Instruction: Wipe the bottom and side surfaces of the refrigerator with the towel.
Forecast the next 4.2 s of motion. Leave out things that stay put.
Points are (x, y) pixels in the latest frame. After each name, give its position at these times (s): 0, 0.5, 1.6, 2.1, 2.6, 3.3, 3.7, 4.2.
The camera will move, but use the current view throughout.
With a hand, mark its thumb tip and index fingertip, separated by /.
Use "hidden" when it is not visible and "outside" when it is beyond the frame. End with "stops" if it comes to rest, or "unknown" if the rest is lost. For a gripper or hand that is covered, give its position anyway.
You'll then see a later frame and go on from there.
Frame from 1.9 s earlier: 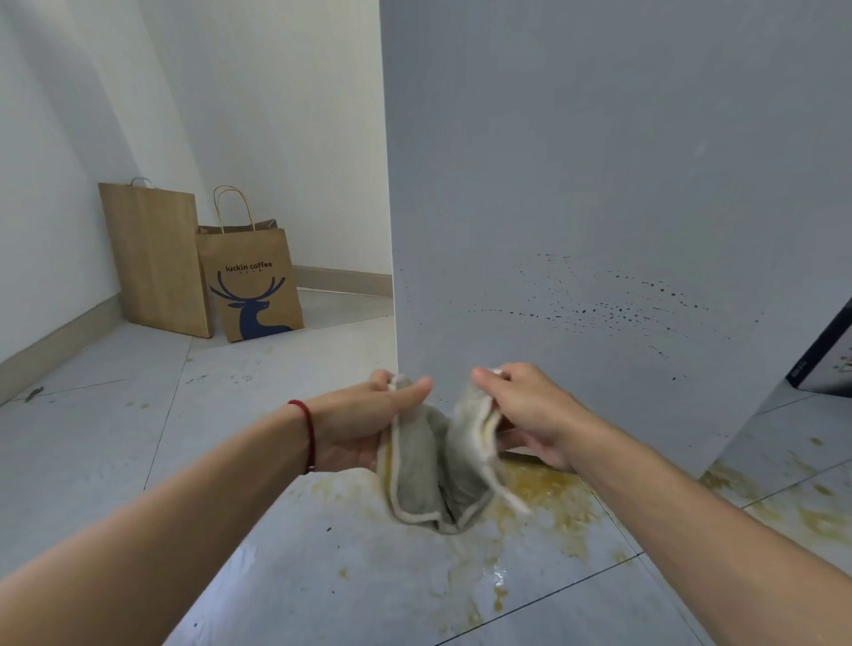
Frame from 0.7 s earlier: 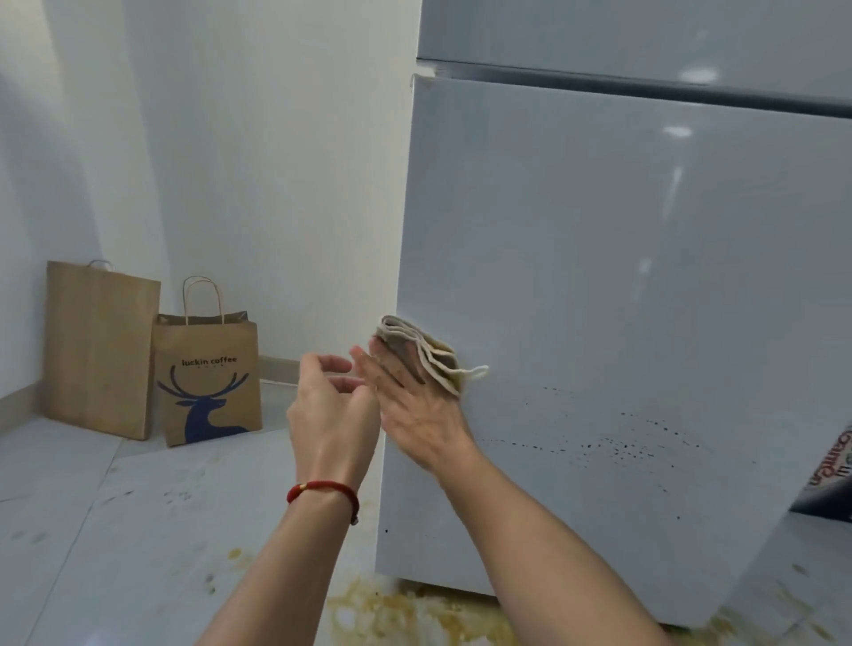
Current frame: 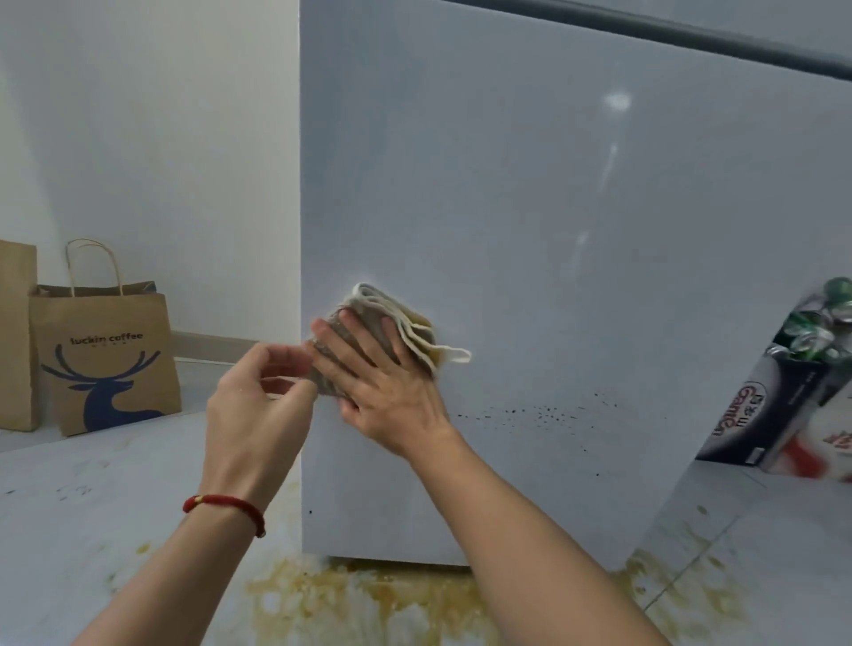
yellow and grey towel: (383, 338) (700, 380) (631, 402) (448, 400) (657, 440) (362, 429) (637, 453) (404, 410)
left hand: (305, 385)/(317, 363) (362, 418)/(390, 383) (434, 418)/(467, 387) (296, 429)/(319, 400) (315, 463)/(337, 434) (268, 465)/(283, 430) (336, 483)/(354, 451) (254, 456)/(271, 430)
right hand: (351, 384)/(319, 335) (708, 363)/(761, 378) (576, 399)/(633, 357) (397, 380)/(454, 357) (638, 420)/(692, 426) (355, 459)/(315, 425) (612, 437)/(664, 430) (353, 403)/(399, 366)

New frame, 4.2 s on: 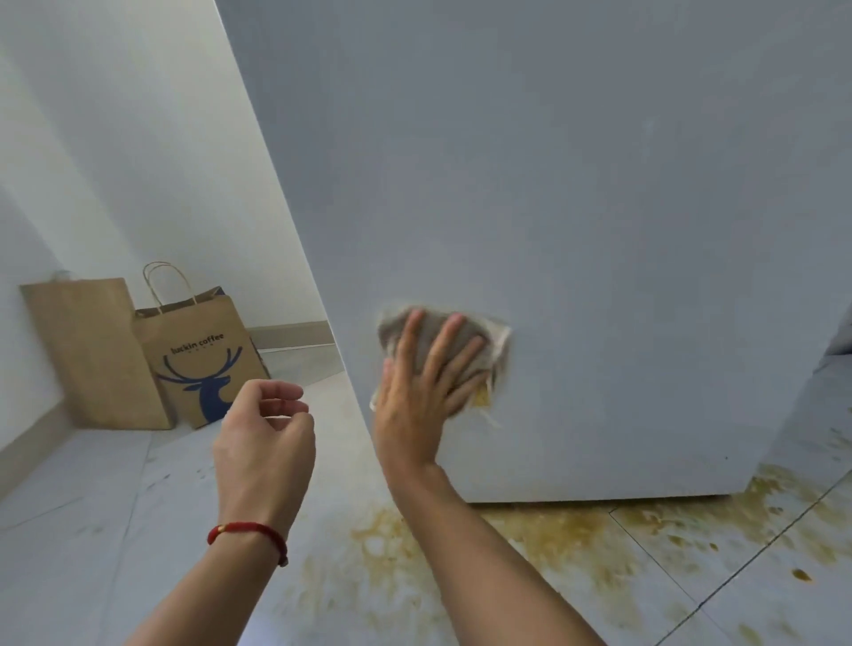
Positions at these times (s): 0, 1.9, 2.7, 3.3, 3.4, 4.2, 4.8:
yellow and grey towel: (443, 354) (622, 438) (562, 467) (441, 446) (500, 425) (425, 397) (580, 458)
left hand: (297, 420)/(306, 394) (436, 454)/(458, 438) (412, 469)/(422, 456) (323, 482)/(328, 461) (317, 485)/(322, 464) (280, 498)/(285, 474) (311, 496)/(311, 475)
right hand: (392, 357)/(426, 311) (622, 416)/(658, 441) (611, 462)/(593, 444) (457, 438)/(481, 422) (499, 425)/(538, 401) (423, 428)/(378, 411) (596, 483)/(544, 471)

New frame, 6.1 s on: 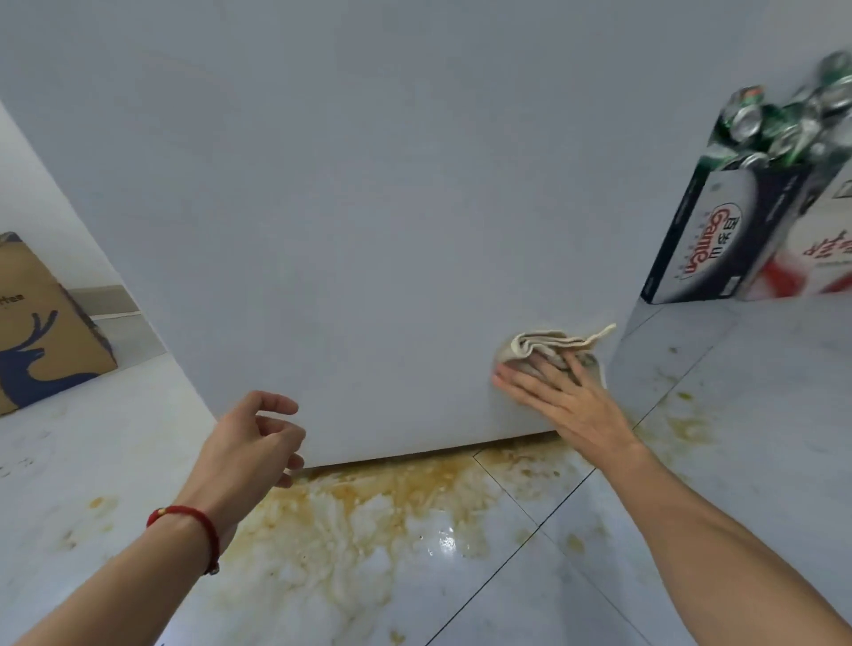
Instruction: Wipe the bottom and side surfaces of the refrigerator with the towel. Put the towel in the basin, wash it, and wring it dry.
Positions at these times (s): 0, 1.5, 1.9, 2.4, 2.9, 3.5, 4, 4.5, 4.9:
yellow and grey towel: (550, 357) (304, 452) (404, 433) outside hidden hidden hidden hidden hidden
left hand: (296, 437)/(300, 416) (91, 487)/(98, 454) (102, 495)/(104, 464) outside unknown
right hand: (567, 384)/(508, 363) (335, 436)/(329, 420) (428, 428)/(422, 428) outside unknown

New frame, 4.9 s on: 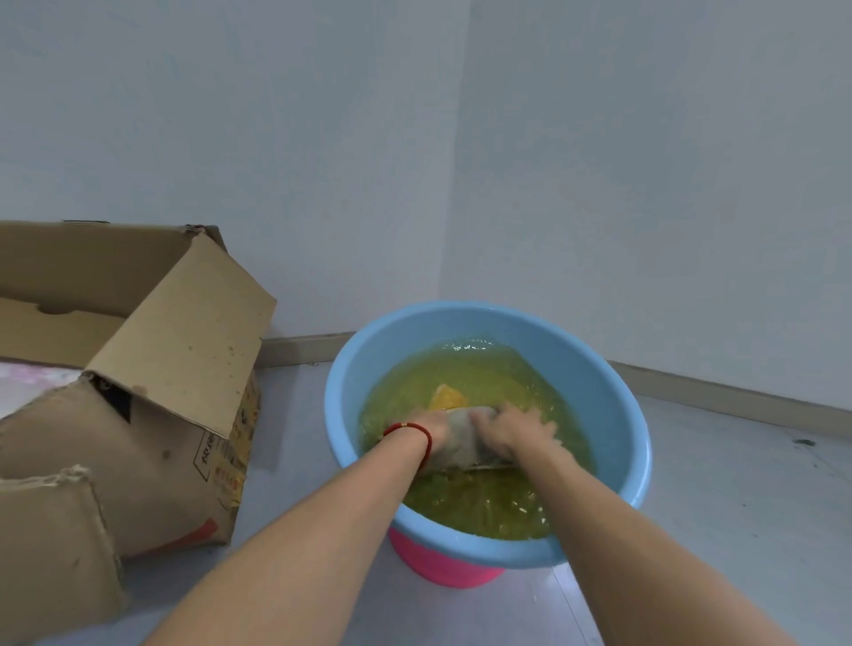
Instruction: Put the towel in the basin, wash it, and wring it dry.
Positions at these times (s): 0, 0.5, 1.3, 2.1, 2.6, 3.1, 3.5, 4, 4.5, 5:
yellow and grey towel: (465, 433) (449, 431) (463, 441) (452, 432) (468, 435) (456, 447) (459, 441) (463, 419) (465, 382) (484, 365)
left hand: (440, 414)/(423, 414) (423, 426)/(415, 426) (430, 455)/(417, 444) (434, 445)/(415, 441) (402, 418)/(376, 372) (446, 403)/(457, 432) (447, 424)/(444, 452) (465, 381)/(451, 400) (496, 311)/(500, 323) (478, 425)/(486, 399)
right hand: (481, 408)/(498, 407) (482, 399)/(499, 406) (481, 400)/(503, 402) (476, 440)/(487, 397) (544, 433)/(533, 412) (439, 390)/(447, 422) (491, 424)/(505, 412) (466, 369)/(482, 394) (461, 409)/(452, 336) (489, 348)/(482, 318)

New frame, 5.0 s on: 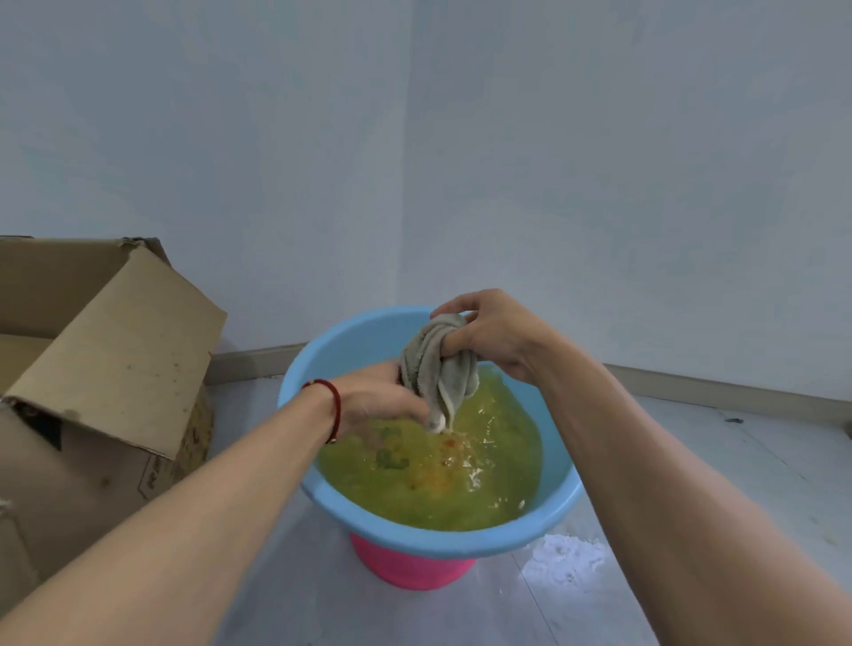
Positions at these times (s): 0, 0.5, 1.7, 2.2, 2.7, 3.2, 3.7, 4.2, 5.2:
yellow and grey towel: (437, 366) (453, 377) (426, 389) (423, 398) (415, 402) (425, 400) (419, 389) (427, 387) (443, 386)
left hand: (432, 424)/(440, 399) (431, 365)/(441, 365) (402, 407)/(409, 385) (398, 430)/(406, 418) (407, 394)/(403, 383) (402, 435)/(413, 423) (402, 368)/(406, 366) (401, 387)/(398, 385) (436, 417)/(434, 415)
right hand: (440, 349)/(432, 321) (461, 326)/(417, 370) (411, 405)/(414, 414) (425, 410)/(419, 379) (412, 440)/(424, 435) (435, 431)/(437, 396) (410, 428)/(423, 429) (417, 424)/(430, 396) (458, 385)/(439, 352)

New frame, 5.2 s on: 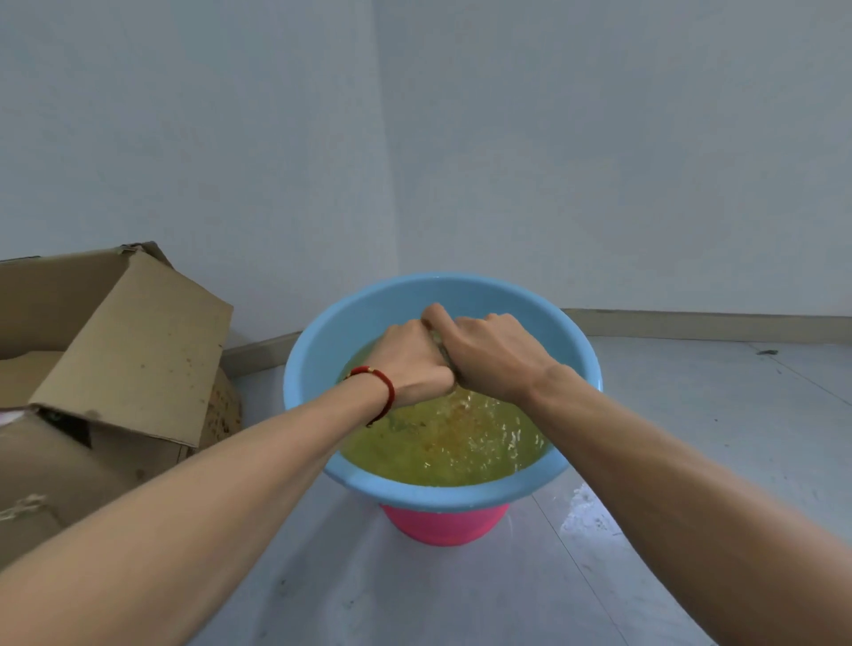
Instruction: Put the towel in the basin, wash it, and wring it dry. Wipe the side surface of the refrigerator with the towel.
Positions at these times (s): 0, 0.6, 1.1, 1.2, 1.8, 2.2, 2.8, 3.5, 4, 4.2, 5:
yellow and grey towel: (441, 349) (429, 337) (421, 328) (421, 304) hidden hidden hidden hidden hidden hidden hidden
left hand: (437, 380)/(434, 378) (447, 406)/(442, 393) (427, 360)/(406, 344) (432, 328)/(405, 311) unknown
right hand: (457, 347)/(434, 316) (432, 350)/(431, 338) (423, 343)/(427, 319) (418, 333)/(436, 308) unknown

